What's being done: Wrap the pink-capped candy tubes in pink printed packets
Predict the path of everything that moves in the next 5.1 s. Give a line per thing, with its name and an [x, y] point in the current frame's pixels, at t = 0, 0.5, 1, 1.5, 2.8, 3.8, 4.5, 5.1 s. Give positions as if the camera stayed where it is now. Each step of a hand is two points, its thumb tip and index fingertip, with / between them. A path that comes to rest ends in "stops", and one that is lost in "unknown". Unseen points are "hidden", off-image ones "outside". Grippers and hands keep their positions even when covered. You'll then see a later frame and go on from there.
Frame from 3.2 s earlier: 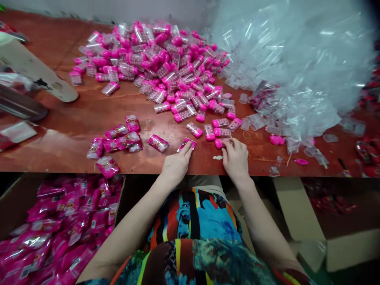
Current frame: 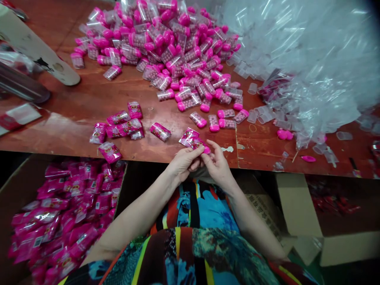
pink-capped candy tube: hidden [206, 155] [201, 151] [181, 142] hidden hidden hidden hidden
pink-capped candy tube: [214, 123] [214, 123] [214, 123] [214, 123] [219, 137] [215, 146] [208, 148] [205, 153]
pink printed packet: [197, 145] [198, 140] [199, 145] [180, 141] [147, 141] stops
pink printed packet: hidden hidden hidden [190, 135] [199, 142] [195, 138] stops
left hand: [211, 142]/[202, 161] [209, 141]/[200, 156] [210, 150]/[202, 164] [187, 144]/[185, 159] unknown

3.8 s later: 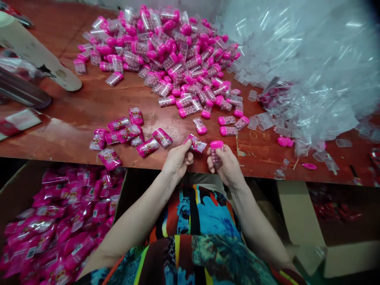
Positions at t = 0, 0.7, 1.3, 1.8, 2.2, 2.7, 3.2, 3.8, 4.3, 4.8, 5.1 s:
pink-capped candy tube: [217, 153] [209, 155] [206, 160] [205, 159] [204, 157] [203, 158] [202, 158] [201, 155] [134, 133] hidden hidden
pink printed packet: [197, 145] [197, 146] [196, 145] [198, 143] [197, 145] [198, 147] [196, 149] [198, 151] [135, 133] [125, 136] [125, 136]
left hand: [197, 135]/[189, 149] [198, 134]/[191, 151] [210, 147]/[203, 162] [208, 149]/[204, 160] [209, 149]/[203, 160] [207, 154]/[205, 164] [206, 150]/[203, 163] [211, 157]/[205, 177] [128, 126]/[153, 133] [199, 146]/[194, 151] [206, 146]/[198, 156]
right hand: [213, 145]/[213, 148] [207, 150]/[207, 141] [205, 157]/[202, 144] unknown

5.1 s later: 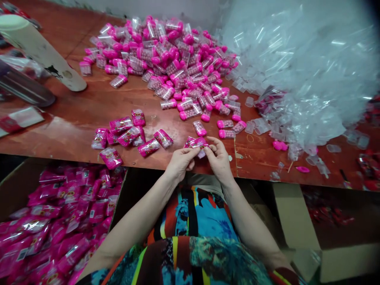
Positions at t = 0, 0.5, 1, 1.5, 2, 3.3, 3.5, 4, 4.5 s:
pink-capped candy tube: [227, 134] [227, 134] [227, 140] [208, 156] [205, 155] [146, 132] hidden hidden hidden
pink-capped candy tube: [199, 129] [199, 129] [199, 129] [199, 129] [199, 129] [199, 129] [199, 129] [217, 145] [221, 149]
pink printed packet: [198, 145] [195, 145] [195, 144] [196, 146] [194, 145] [146, 134] [118, 128] stops
pink printed packet: hidden hidden hidden hidden hidden [191, 145] [191, 145] [194, 143] [201, 156]
left hand: [206, 147]/[198, 157] [204, 146]/[198, 155] [196, 142]/[190, 148] [197, 142]/[190, 149] [206, 146]/[199, 163] [143, 123]/[158, 138] [186, 143]/[187, 142] [191, 150]/[196, 149] unknown
right hand: [203, 147]/[204, 139] [204, 149]/[197, 144] [221, 140]/[224, 137] [206, 150]/[208, 150] [200, 158]/[200, 149] [202, 143]/[200, 139] [207, 129]/[198, 124] [208, 145]/[211, 149] [203, 151]/[209, 150]

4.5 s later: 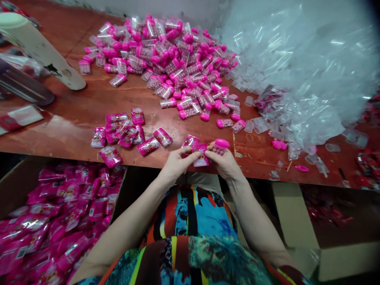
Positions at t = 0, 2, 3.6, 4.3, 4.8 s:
pink-capped candy tube: [220, 147] [212, 155] hidden [204, 159] [200, 151]
pink printed packet: [200, 154] [194, 148] [196, 145] [197, 145] [198, 148]

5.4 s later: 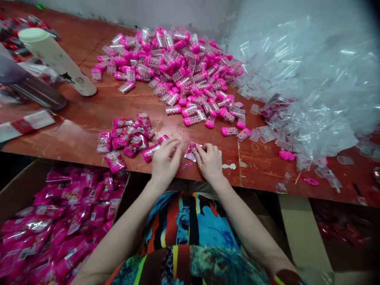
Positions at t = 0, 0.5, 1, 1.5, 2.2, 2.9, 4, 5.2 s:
pink-capped candy tube: [243, 134] [243, 134] [243, 134] [243, 132] [236, 151] [218, 155] [212, 149] hidden
pink printed packet: [192, 151] [195, 150] [200, 150] [206, 144] [204, 142] [205, 148] [210, 145] [113, 120]
left hand: [178, 145]/[179, 142] [203, 151]/[196, 160] [214, 150]/[202, 162] [209, 142]/[199, 152] [199, 140]/[198, 143] [213, 147]/[211, 161] [219, 150]/[213, 164] [199, 152]/[194, 155]
right hand: [197, 151]/[195, 147] [201, 152]/[197, 146] [209, 153]/[204, 151] [242, 132]/[239, 131] [236, 148]/[231, 140] [212, 154]/[209, 147] [211, 155]/[211, 142] [198, 152]/[193, 147]

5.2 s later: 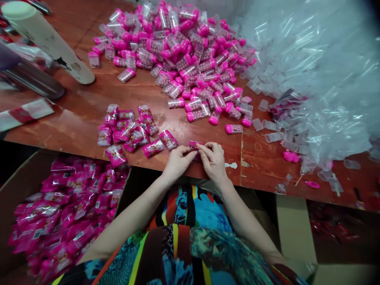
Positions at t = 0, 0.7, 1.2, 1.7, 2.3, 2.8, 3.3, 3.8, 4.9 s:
pink-capped candy tube: [234, 128] [234, 128] [231, 129] [222, 147] [212, 156] [211, 157] [210, 157] [208, 158] [185, 141]
pink printed packet: [195, 146] [200, 146] [200, 146] [197, 144] [200, 145] [203, 145] [202, 145] [202, 144] [184, 139]
left hand: [200, 150]/[194, 154] [212, 147]/[199, 157] [203, 141]/[195, 152] [197, 139]/[193, 146] [198, 139]/[197, 150] [203, 139]/[199, 154] [212, 147]/[206, 160] [211, 146]/[203, 160] [187, 139]/[190, 152]
right hand: [199, 150]/[193, 144] [209, 152]/[205, 150] [232, 132]/[226, 126] [220, 147]/[222, 145] [208, 157]/[211, 154] [208, 157]/[211, 156] [204, 160]/[208, 155] [205, 164]/[207, 149] [199, 156]/[197, 144]

